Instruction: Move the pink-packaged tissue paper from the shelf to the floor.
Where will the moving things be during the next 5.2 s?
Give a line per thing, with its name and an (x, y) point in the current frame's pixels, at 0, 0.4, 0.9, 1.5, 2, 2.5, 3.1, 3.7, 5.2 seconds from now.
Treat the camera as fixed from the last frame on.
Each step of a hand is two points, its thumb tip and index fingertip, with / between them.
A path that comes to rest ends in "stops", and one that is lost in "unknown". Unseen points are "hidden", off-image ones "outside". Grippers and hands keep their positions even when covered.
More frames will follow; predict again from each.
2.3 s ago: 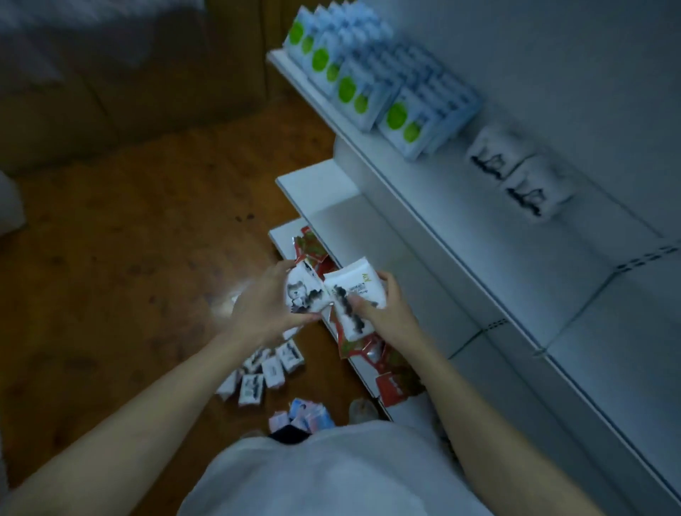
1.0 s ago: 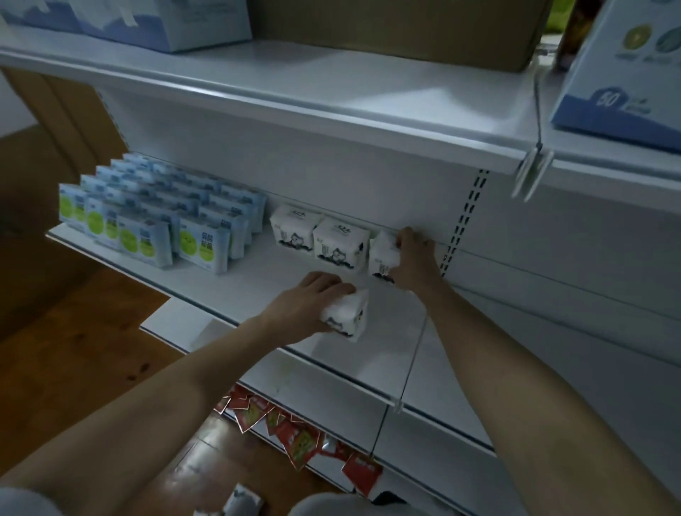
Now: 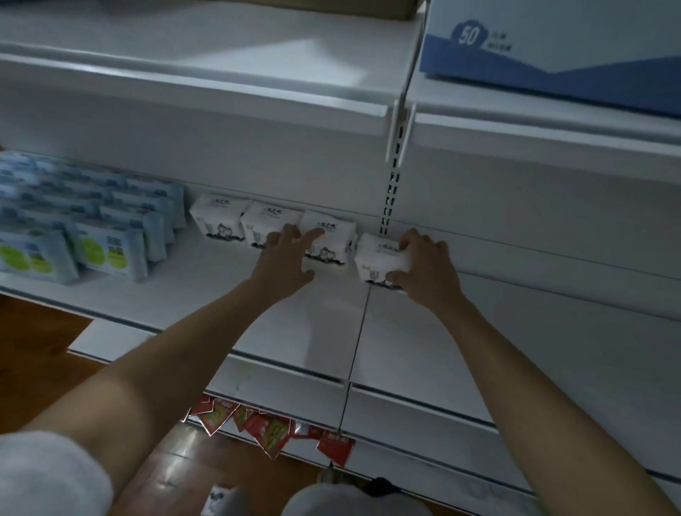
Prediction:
white tissue pack with cat print: (380, 261) (371, 248) (381, 250) stops
white tissue pack with cat print: outside outside outside outside outside outside outside outside (25, 458)
white tissue pack with cat print: outside outside outside outside outside outside outside outside (114, 430)
left hand: (312, 272)/(317, 229) (320, 274)/(324, 228) (248, 293)/(249, 263) (55, 507)/(59, 472) outside outside outside outside (31, 478)/(29, 395)
right hand: (389, 276)/(402, 251) (385, 265)/(389, 248) (293, 260)/(297, 255) (94, 480)/(122, 474) outside outside outside outside (105, 429)/(136, 363)

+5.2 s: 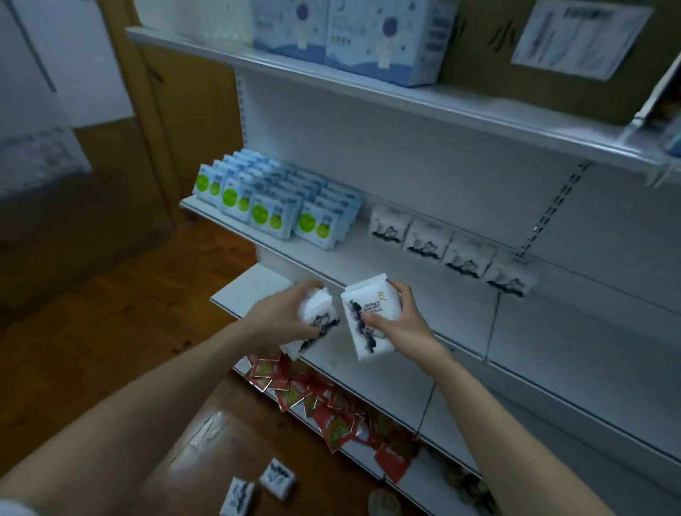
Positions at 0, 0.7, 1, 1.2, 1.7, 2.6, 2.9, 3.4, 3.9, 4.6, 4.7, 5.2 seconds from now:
white tissue pack with cat print: (316, 317) (387, 239) (392, 241) (389, 241) (390, 242) (381, 237) stops
white tissue pack with cat print: (371, 316) (442, 259) (432, 243) (418, 245) (412, 248) (421, 253) stops
white tissue pack with cat print: outside outside outside outside outside outside outside outside outside outside outside (261, 392)
white tissue pack with cat print: (278, 479) (278, 479) (278, 479) (278, 479) (278, 479) (278, 479) (278, 479) (278, 479) (278, 479) (281, 482) (284, 476) (311, 362)
left hand: (320, 328)/(323, 283) (380, 249)/(390, 219) (381, 247)/(400, 223) (380, 241)/(401, 213) (383, 259)/(400, 215) (277, 316)/(268, 307) (251, 416)/(242, 413) outside outside outside outside (264, 423)/(247, 380)
right hand: (365, 314)/(385, 283) (436, 262)/(450, 249) (428, 253)/(444, 235) (417, 255)/(427, 234) (415, 263)/(423, 238) (317, 316)/(329, 331) (297, 405)/(312, 414) (285, 493)/(295, 498) (283, 513)/(288, 504) (272, 482)/(282, 459) (277, 469)/(291, 456) (311, 352)/(326, 353)

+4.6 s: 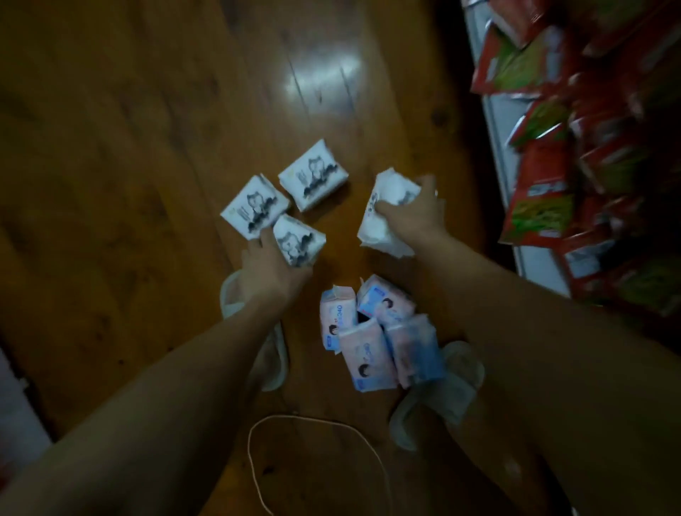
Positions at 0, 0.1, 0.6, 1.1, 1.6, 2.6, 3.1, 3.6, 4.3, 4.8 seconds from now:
white tissue pack with cat print: (387, 213) (407, 220) hidden hidden hidden hidden hidden hidden hidden hidden
right hand: (374, 203)/(413, 181) (404, 202)/(446, 197) unknown

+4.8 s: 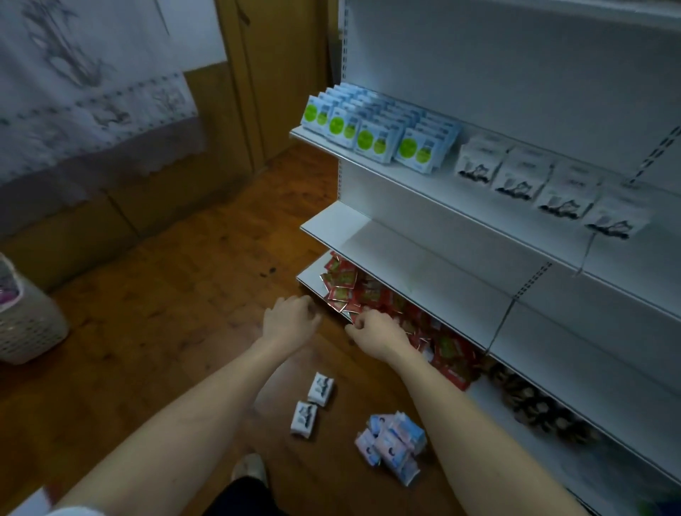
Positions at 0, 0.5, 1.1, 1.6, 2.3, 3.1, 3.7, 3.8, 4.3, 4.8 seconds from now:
white tissue pack with cat print: (304, 418) (304, 418) (304, 418) (306, 413) (295, 367) (340, 239) (445, 204) (452, 198) (468, 183) (476, 171)
white tissue pack with cat print: (320, 388) (320, 388) (320, 388) (316, 388) (332, 357) (389, 259) (489, 246) (494, 236) (502, 199) (513, 198)
left hand: (317, 311)/(314, 313) (233, 331)/(230, 334) (276, 363)/(273, 363) (308, 411)/(294, 406) (300, 367)/(287, 356) (328, 255)/(348, 211) (428, 218)/(456, 178) (437, 211)/(462, 171) (449, 188)/(471, 163) (480, 184)/(495, 157)
right hand: (349, 327)/(362, 341) (265, 352)/(271, 356) (303, 363)/(308, 369) (312, 391)/(317, 374) (320, 346)/(330, 340) (363, 241)/(388, 236) (476, 227)/(503, 222) (487, 219)/(517, 217) (492, 178)/(527, 180) (487, 190)/(521, 181)

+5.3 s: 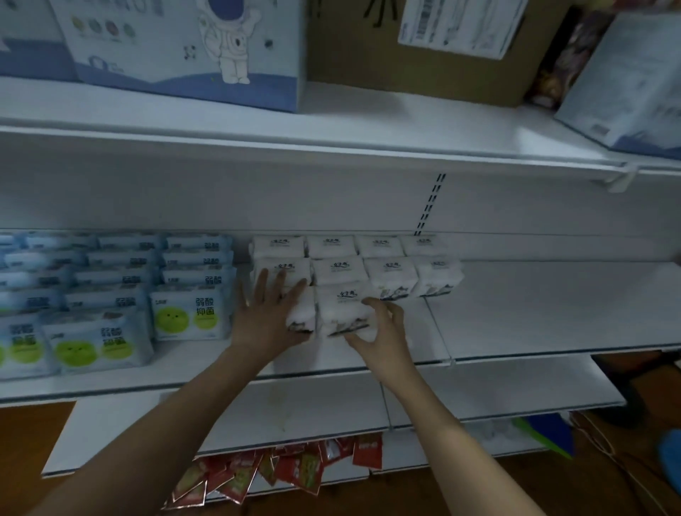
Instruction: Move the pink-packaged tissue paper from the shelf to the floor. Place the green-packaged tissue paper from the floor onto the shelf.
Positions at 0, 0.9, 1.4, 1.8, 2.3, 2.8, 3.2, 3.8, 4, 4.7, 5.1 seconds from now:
white tissue pack with cat print: (295, 310) (283, 316) stops
left hand: (309, 335)/(298, 279) (472, 485)/(441, 450) outside/(374, 515) outside outside outside outside outside outside outside outside
right hand: (347, 333)/(360, 301) (507, 500)/outside outside outside outside outside outside outside outside outside/(449, 514) outside

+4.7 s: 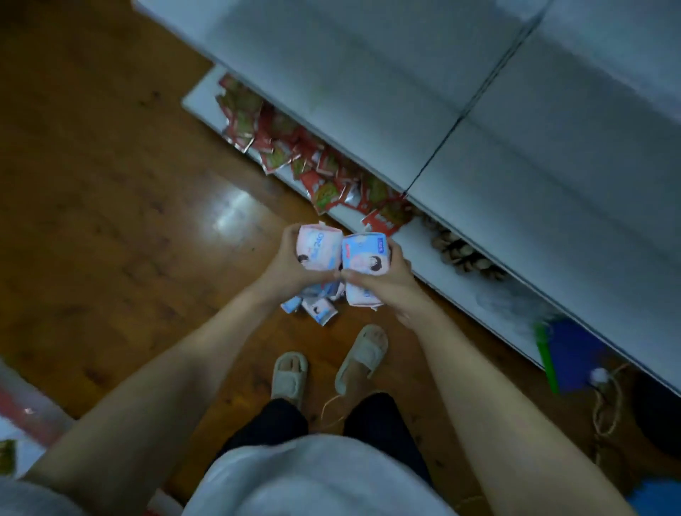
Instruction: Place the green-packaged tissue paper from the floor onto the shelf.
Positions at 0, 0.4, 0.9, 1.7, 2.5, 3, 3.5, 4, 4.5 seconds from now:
pink and blue tissue pack: (319, 249) (364, 277) outside outside outside outside outside outside outside
pink and blue tissue pack: (366, 264) (439, 295) outside outside outside outside outside outside outside
left hand: (339, 276)/(310, 232) (366, 299)/(377, 214) outside outside outside outside outside outside (489, 505)/(447, 465)
right hand: (341, 274)/(375, 239) (416, 332)/(484, 286) outside outside outside outside outside outside (595, 477)/(619, 474)

